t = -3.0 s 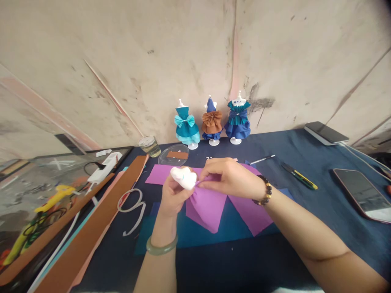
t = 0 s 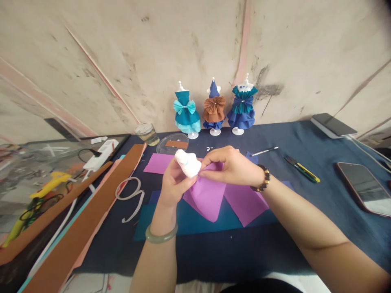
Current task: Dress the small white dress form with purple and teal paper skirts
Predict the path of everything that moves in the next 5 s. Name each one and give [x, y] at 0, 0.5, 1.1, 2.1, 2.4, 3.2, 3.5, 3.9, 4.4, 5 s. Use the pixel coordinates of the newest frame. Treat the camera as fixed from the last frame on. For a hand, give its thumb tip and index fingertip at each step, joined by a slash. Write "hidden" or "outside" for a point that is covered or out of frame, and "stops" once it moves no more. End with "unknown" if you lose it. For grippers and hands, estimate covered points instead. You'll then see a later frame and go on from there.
left hand: [197, 177]/[193, 161] [198, 177]/[191, 158] [196, 175]/[190, 156] [197, 178]/[192, 156] [195, 174]/[190, 154] [193, 173]/[189, 156] [193, 173]/[189, 156] [194, 174]/[189, 156] [195, 175]/[190, 157] [195, 175]/[188, 152]

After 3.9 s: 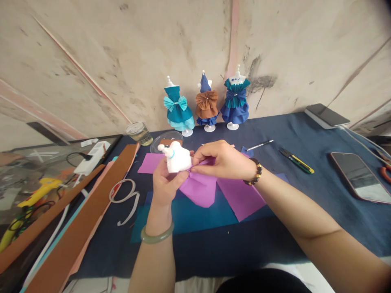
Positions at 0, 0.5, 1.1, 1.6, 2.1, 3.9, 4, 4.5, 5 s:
small white dress form: [178, 159] [179, 159] [178, 161] [181, 162] [187, 161] [150, 145] [144, 146] [146, 149] [162, 145]
purple paper skirt sheet: [201, 187] [202, 187] [202, 188] [202, 187] [205, 187] [182, 176] [173, 172] [178, 167] [176, 185]
left hand: [187, 172]/[182, 154] [188, 173]/[182, 156] [188, 173]/[180, 150] [190, 175]/[180, 151] [193, 179]/[173, 142] [159, 154]/[156, 162] [153, 153]/[153, 163] [155, 153]/[154, 161] [166, 156]/[163, 161]
right hand: [194, 170]/[197, 171] [192, 170]/[197, 171] [196, 171]/[196, 176] [195, 172]/[197, 168] [197, 174]/[196, 166] [188, 174]/[183, 162] [183, 200]/[183, 189] [182, 192]/[189, 194] [186, 173]/[183, 166]

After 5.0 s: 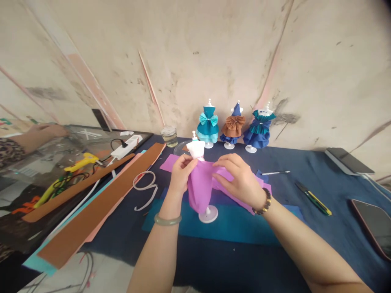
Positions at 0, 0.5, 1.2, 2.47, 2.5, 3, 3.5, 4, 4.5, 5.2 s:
small white dress form: [196, 150] [202, 153] [206, 156] [213, 155] [213, 155] [211, 156] [211, 156] [213, 155] [224, 145] [225, 145]
purple paper skirt sheet: [201, 186] [208, 188] [216, 194] [216, 191] [216, 191] [214, 193] [215, 193] [216, 192] [222, 182] [226, 179]
left hand: [198, 160]/[192, 163] [202, 165]/[197, 165] [206, 168]/[201, 166] [212, 174]/[206, 166] [212, 174]/[206, 166] [211, 171]/[205, 166] [210, 171]/[205, 166] [211, 173]/[205, 166] [223, 160]/[214, 155] [225, 157]/[219, 154]
right hand: [213, 177]/[211, 171] [221, 169]/[214, 161] [215, 175]/[212, 174] [216, 171]/[223, 172] [216, 171]/[224, 172] [218, 173]/[219, 172] [217, 172]/[218, 174] [216, 170]/[221, 170] [227, 161]/[229, 163] [234, 159]/[229, 161]

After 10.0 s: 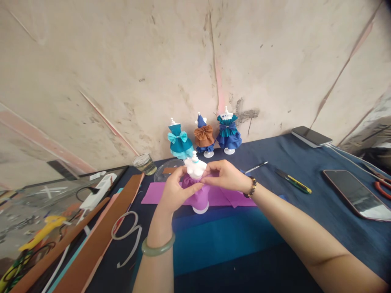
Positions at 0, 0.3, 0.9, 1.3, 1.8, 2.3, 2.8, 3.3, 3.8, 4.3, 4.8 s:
left hand: [202, 182]/[195, 173] [198, 180]/[193, 172] [197, 181]/[192, 173] [198, 181]/[192, 172] [199, 181]/[193, 172] [194, 179]/[192, 171] [195, 178]/[193, 171] [196, 180]/[193, 171] stops

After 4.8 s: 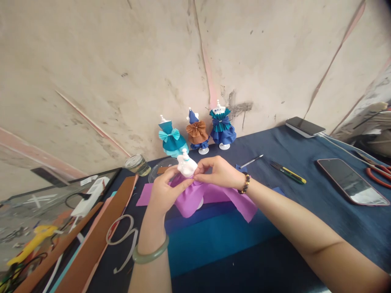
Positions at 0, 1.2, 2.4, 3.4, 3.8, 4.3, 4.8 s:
small white dress form: [187, 166] [187, 166] [153, 159] [156, 158] [182, 169] [182, 173] [183, 172]
purple paper skirt sheet: [192, 196] [195, 195] [179, 186] [182, 181] [191, 206] [196, 205] [202, 209]
left hand: [192, 180]/[188, 170] [192, 178]/[190, 173] [161, 165]/[163, 170] [163, 169]/[166, 171] [185, 183]/[188, 172] [185, 185]/[189, 177] [187, 185]/[191, 181]
right hand: [194, 179]/[196, 179] [194, 178]/[195, 180] [196, 201]/[193, 196] [182, 211]/[176, 197] [188, 183]/[191, 178] [191, 187]/[187, 189] [189, 188]/[192, 188]

